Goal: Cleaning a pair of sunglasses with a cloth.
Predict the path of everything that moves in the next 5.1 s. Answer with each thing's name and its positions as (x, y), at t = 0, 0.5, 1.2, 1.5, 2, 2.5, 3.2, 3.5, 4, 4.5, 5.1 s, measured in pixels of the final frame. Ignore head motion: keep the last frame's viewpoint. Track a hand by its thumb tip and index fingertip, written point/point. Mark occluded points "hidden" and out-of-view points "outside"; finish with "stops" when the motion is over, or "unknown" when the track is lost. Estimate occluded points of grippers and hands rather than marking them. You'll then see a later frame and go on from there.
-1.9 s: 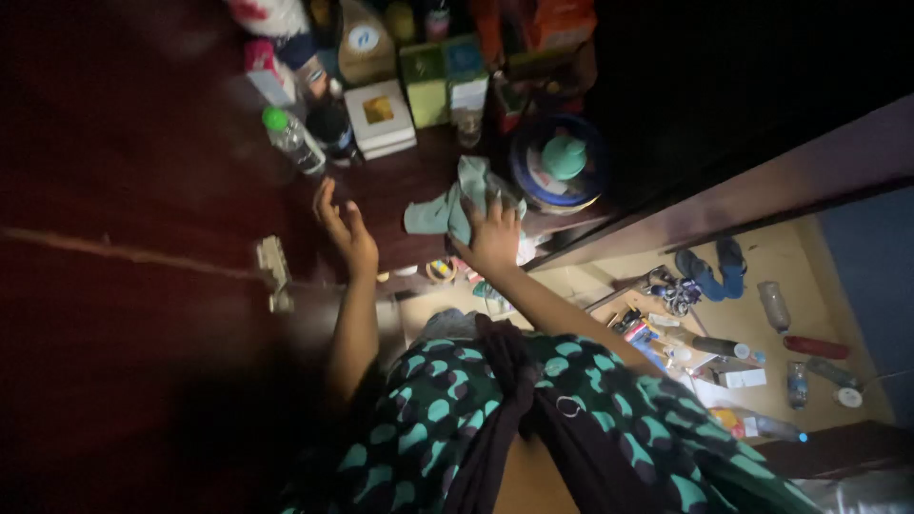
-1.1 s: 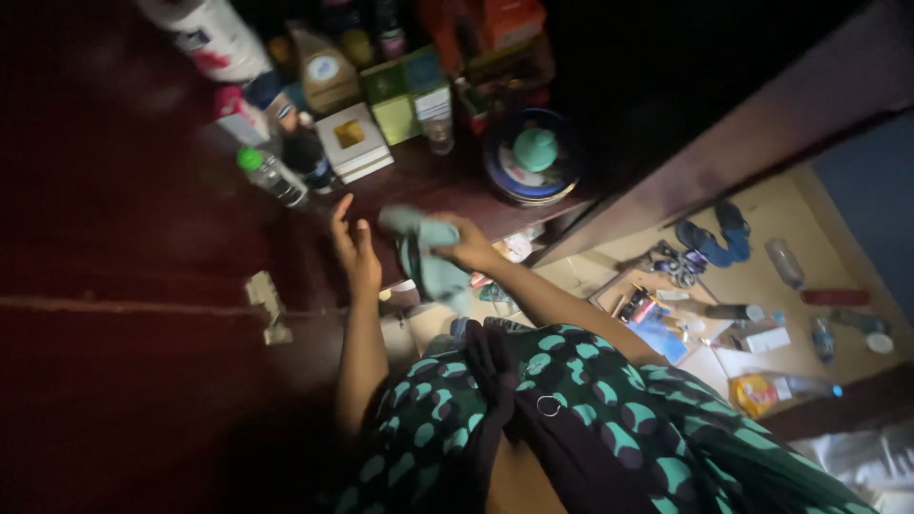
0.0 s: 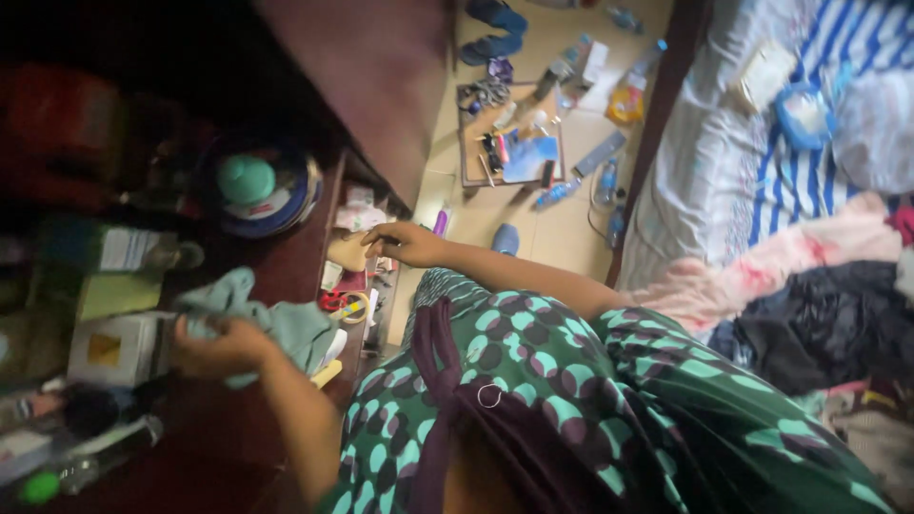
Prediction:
pale green cloth: (271, 326) (232, 375) (167, 360) stops
green spray bottle with black cap: (550, 80) (550, 80) (550, 80) (550, 80) (550, 80) (550, 80) (550, 80) (550, 80) (546, 81) (578, 73) (614, 58)
left hand: (204, 317)/(184, 321) (225, 334)/(201, 333) (406, 221)/(379, 209) (500, 141)/(479, 114) (532, 98)/(510, 58) (533, 82)/(510, 54) (544, 57)/(519, 50) (535, 55)/(514, 51) (519, 65)/(501, 57) (522, 77)/(502, 65) (598, 77)/(595, 49)
right hand: (381, 249)/(365, 243) (453, 208)/(443, 202) (579, 191)/(572, 185) (607, 173)/(603, 166) (602, 151)/(606, 142) (604, 163)/(608, 154) (597, 134)/(606, 122) (575, 107)/(588, 84) (553, 84)/(557, 62) (582, 85)/(594, 70) (634, 49)/(635, 49)

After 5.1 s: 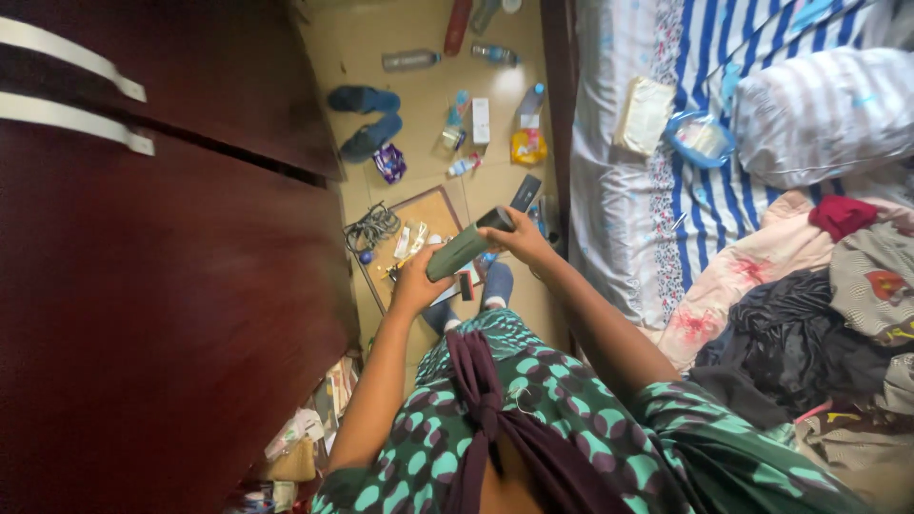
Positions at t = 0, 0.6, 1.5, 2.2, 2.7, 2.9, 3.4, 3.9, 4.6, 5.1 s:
green spray bottle with black cap: (467, 244) (433, 240) (414, 298) (360, 390) (275, 508) outside outside outside outside outside
left hand: (456, 277)/(444, 246) (435, 291)/(449, 268) (388, 315)/(430, 308) (328, 427)/(377, 398) outside/(279, 502) outside outside outside outside outside
right hand: (483, 232)/(486, 223) (452, 243)/(448, 201) (421, 292)/(407, 271) (366, 360)/(362, 383) (264, 497)/(256, 501) outside outside outside outside outside

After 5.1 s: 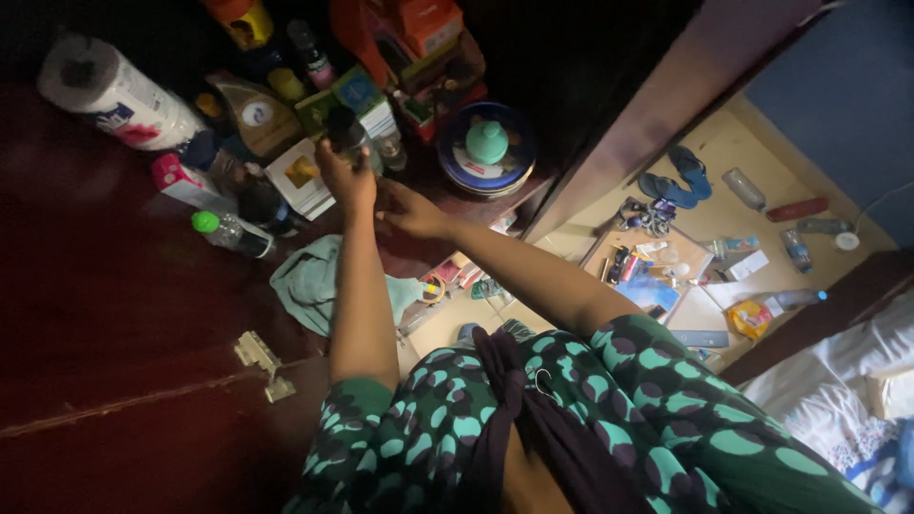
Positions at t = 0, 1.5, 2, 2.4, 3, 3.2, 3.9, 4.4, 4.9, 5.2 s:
white roll-on deodorant: hidden (694, 243) (694, 243) (694, 243) (694, 243) (694, 243) (694, 243) (711, 227) (717, 218) (753, 200)
small glass perfume bottle: hidden (704, 255) (704, 255) (704, 255) (704, 255) (704, 255) (704, 255) (719, 236) (730, 243) (756, 256)
left hand: (365, 147)/(324, 136) (681, 229)/(649, 192) (694, 235)/(661, 201) (704, 216)/(671, 184) (709, 211)/(679, 180) (703, 211)/(676, 181) (654, 263)/(642, 254) (657, 267)/(665, 252) (654, 257)/(659, 242) (672, 242)/(674, 224)
right hand: (378, 217)/(373, 177) (735, 303)/(751, 286) (776, 325)/(787, 314) (777, 302)/(789, 289) (764, 291)/(766, 279) (737, 282)/(739, 273) (658, 305)/(668, 298) (649, 276)/(657, 264) (664, 282)/(670, 279) (686, 296)/(698, 294)

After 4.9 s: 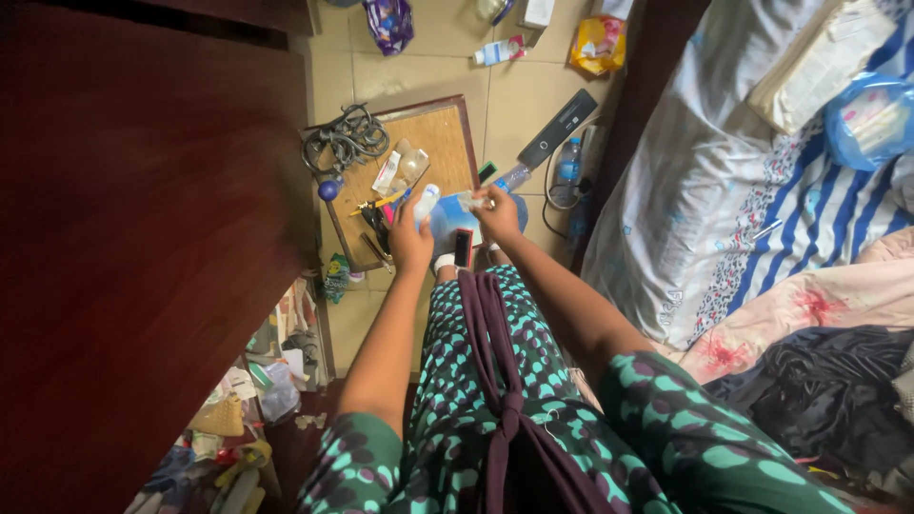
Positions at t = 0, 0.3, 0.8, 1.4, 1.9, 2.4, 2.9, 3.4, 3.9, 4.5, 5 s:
white roll-on deodorant: (426, 204) (406, 255) outside outside outside outside outside outside outside outside outside
small glass perfume bottle: (478, 203) (508, 250) outside hidden hidden hidden hidden hidden outside outside hidden
left hand: (426, 220)/(417, 195) (409, 247)/(391, 223) (380, 409)/(351, 376) outside outside outside outside outside outside outside outside
right hand: (471, 208)/(476, 197) (498, 231)/(513, 213) (521, 312)/(533, 276) outside outside outside outside outside outside outside outside

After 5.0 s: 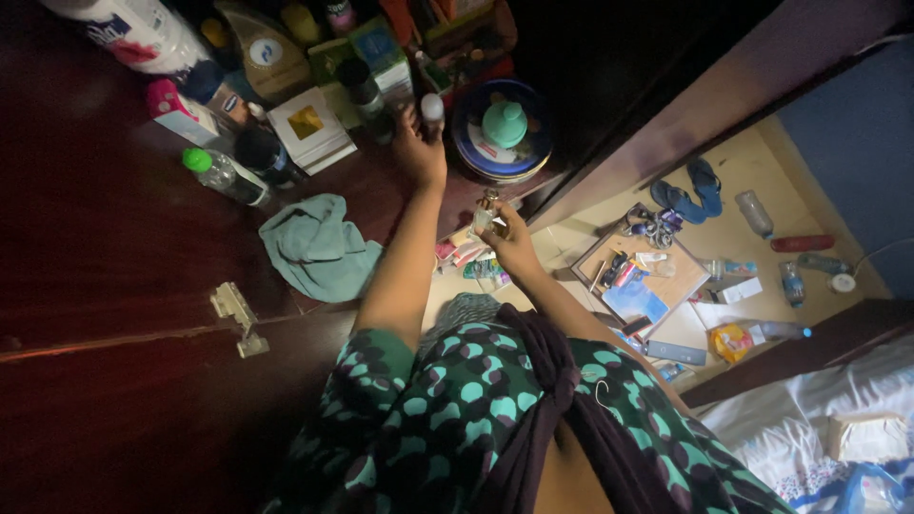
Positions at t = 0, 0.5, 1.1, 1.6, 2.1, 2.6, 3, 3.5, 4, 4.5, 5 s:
white roll-on deodorant: (431, 113) (431, 201) stops
small glass perfume bottle: (487, 216) (444, 224) (411, 235) (420, 218) (424, 219) (410, 219) (413, 214) (415, 216) (410, 217) (407, 204) (407, 204)
left hand: (442, 122)/(416, 103) (456, 240)/(445, 219) (421, 245)/(407, 224) (420, 232)/(409, 216) (433, 237)/(417, 216) (429, 225)/(398, 218) (421, 228)/(409, 216) (430, 230)/(405, 217) (420, 226)/(402, 217) (395, 245)/(378, 231) (438, 255)/(429, 245)
right hand: (476, 230)/(481, 205) (447, 247)/(450, 210) (428, 276)/(428, 244) (430, 297)/(422, 256) (435, 299)/(426, 267) (430, 302)/(419, 268) (426, 303)/(418, 272) (423, 304)/(420, 281) (424, 306)/(415, 281) (425, 301)/(415, 268) (434, 289)/(438, 255)

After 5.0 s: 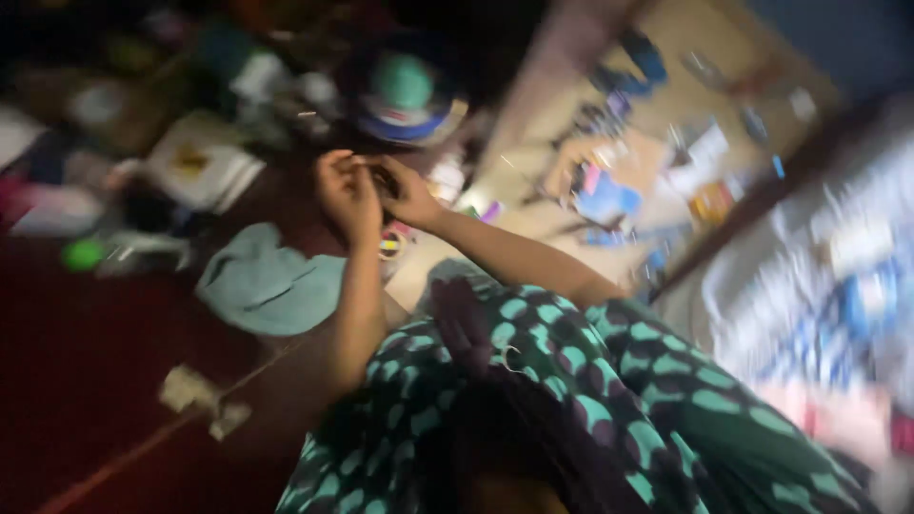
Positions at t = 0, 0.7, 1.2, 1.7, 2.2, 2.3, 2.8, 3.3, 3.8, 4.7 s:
dark blue roll-on deodorant: hidden hidden (646, 159) (646, 159) (646, 159) (646, 159) (646, 159) (638, 158) (620, 164) (735, 161)
left hand: (362, 161)/(349, 154) (586, 214)/(588, 198) (638, 227)/(633, 215) (644, 189)/(638, 182) (646, 185)/(637, 180) (644, 188)/(634, 181) (634, 179)/(629, 157) (633, 166)/(642, 151) (615, 168)/(621, 155) (752, 156)/(754, 135)
right hand: (376, 201)/(366, 164) (711, 320)/(740, 309) (768, 331)/(784, 315) (762, 287)/(768, 276) (721, 256)/(725, 248) (706, 251)/(710, 245) (661, 225)/(661, 220) (657, 225)/(654, 220) (661, 206)/(656, 203) (741, 173)/(719, 166)

